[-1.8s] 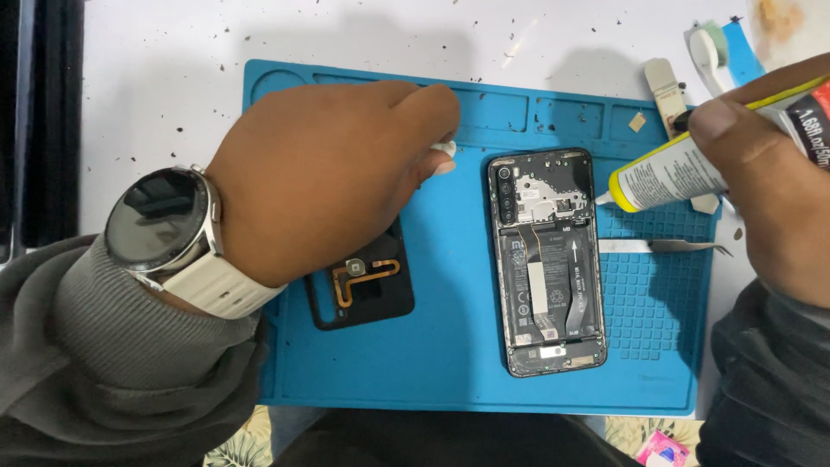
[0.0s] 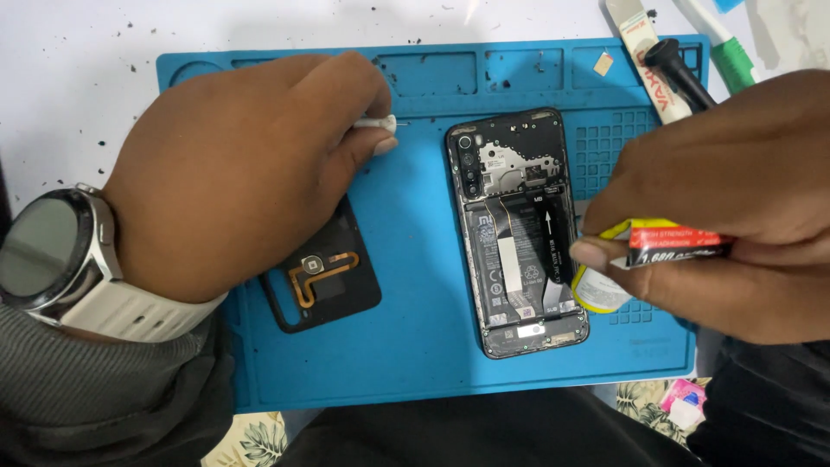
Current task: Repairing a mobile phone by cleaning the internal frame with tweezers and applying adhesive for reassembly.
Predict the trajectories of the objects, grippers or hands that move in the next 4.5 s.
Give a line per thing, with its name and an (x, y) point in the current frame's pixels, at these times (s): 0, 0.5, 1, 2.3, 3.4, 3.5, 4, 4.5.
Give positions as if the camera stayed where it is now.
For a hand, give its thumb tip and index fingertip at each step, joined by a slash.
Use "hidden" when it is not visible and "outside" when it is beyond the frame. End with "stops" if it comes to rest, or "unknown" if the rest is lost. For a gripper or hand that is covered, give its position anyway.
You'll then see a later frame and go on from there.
yellow and white glue tube: hidden (616, 294) (599, 313) (537, 327) (556, 235) (556, 228) (570, 188) (579, 160)
left hand: (378, 140)/(368, 113) (380, 139)/(371, 111) (380, 138)/(370, 113) (382, 139)/(361, 117) (386, 134)/(349, 128) (387, 136)/(356, 124) (385, 136)/(347, 127) (385, 133)/(347, 131)

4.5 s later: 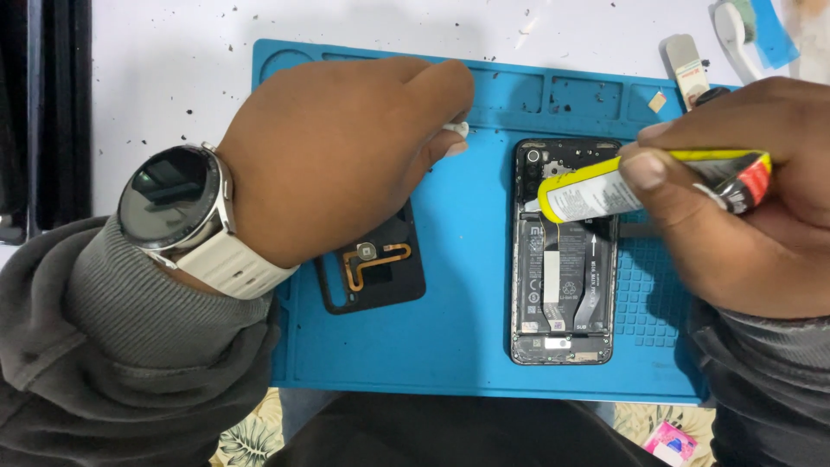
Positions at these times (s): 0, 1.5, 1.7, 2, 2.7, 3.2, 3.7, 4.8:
yellow and white glue tube: (635, 183) (694, 123) (774, 83) (764, 83) (744, 85) (738, 89) (741, 88) (718, 85)
small white glue cap with pin: (456, 128) (478, 126) (486, 150) (498, 155) (513, 152) (515, 156) (518, 158) (511, 130)
left hand: (452, 138)/(422, 130) (488, 144)/(475, 119) (517, 162)/(481, 146) (519, 170)/(493, 152) (521, 177)/(502, 160) (524, 183)/(508, 164) (528, 182)/(507, 167) (519, 153)/(507, 98)
right hand: (634, 168)/(643, 135) (695, 120)/(721, 108) outside/(817, 30) (827, 38)/(788, 25) (786, 42)/(778, 21) (782, 44)/(770, 24) (786, 46)/(772, 23) (707, 88)/(736, 27)

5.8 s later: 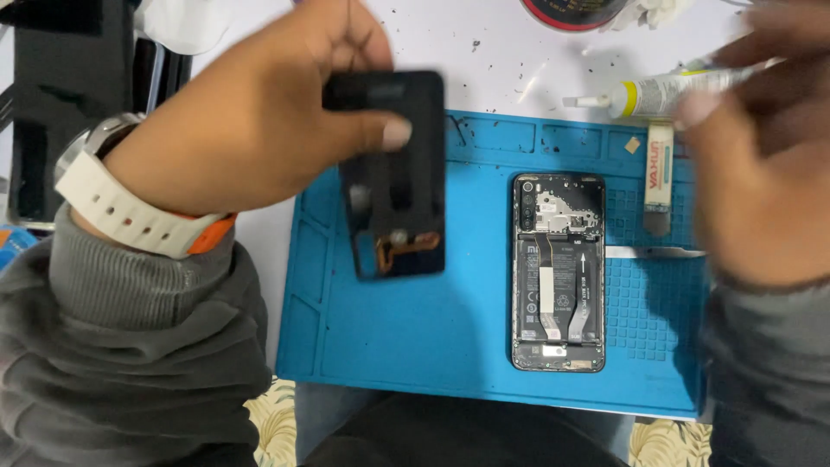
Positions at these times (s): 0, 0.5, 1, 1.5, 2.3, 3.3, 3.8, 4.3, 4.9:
black phone back cover: (393, 175) (631, 80) (681, 41) (652, 54) (628, 118) (630, 161) (642, 157) (689, 217) (593, 274)
left hand: (398, 133)/(374, 87) (602, 88)/(602, 35) (598, 123)/(595, 124) (592, 133)/(612, 108) (592, 158)/(633, 131) (607, 185)/(636, 153) (607, 180)/(641, 151) (596, 189)/(644, 167) (552, 121)/(580, 89)
right hand: (691, 93)/(741, 37) (634, 119)/(650, 97) (629, 184)/(636, 140) (624, 228)/(601, 205) (598, 246)/(580, 215) (641, 288)/(587, 220) (632, 261)/(583, 221) (762, 388)/(760, 369) (643, 434)/(594, 331)

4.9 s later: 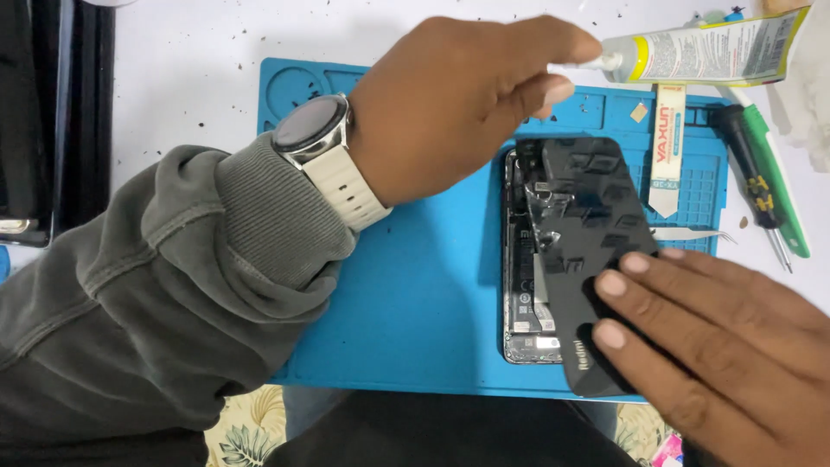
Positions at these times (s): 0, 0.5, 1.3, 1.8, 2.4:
black phone back cover: (597, 263) (569, 263) (557, 258) (522, 278) (516, 283)
opened smartphone body: (529, 257) (529, 257) (556, 259) (521, 279) (516, 286)
left hand: (551, 82)/(585, 41) (542, 148)/(551, 157) (516, 221)/(570, 147) (484, 274)/(530, 170) (471, 286)/(569, 178)
right hand: (651, 443)/(597, 326) (579, 390)/(554, 331) (562, 371)/(564, 317) (526, 406)/(527, 341) (542, 404)/(537, 344)

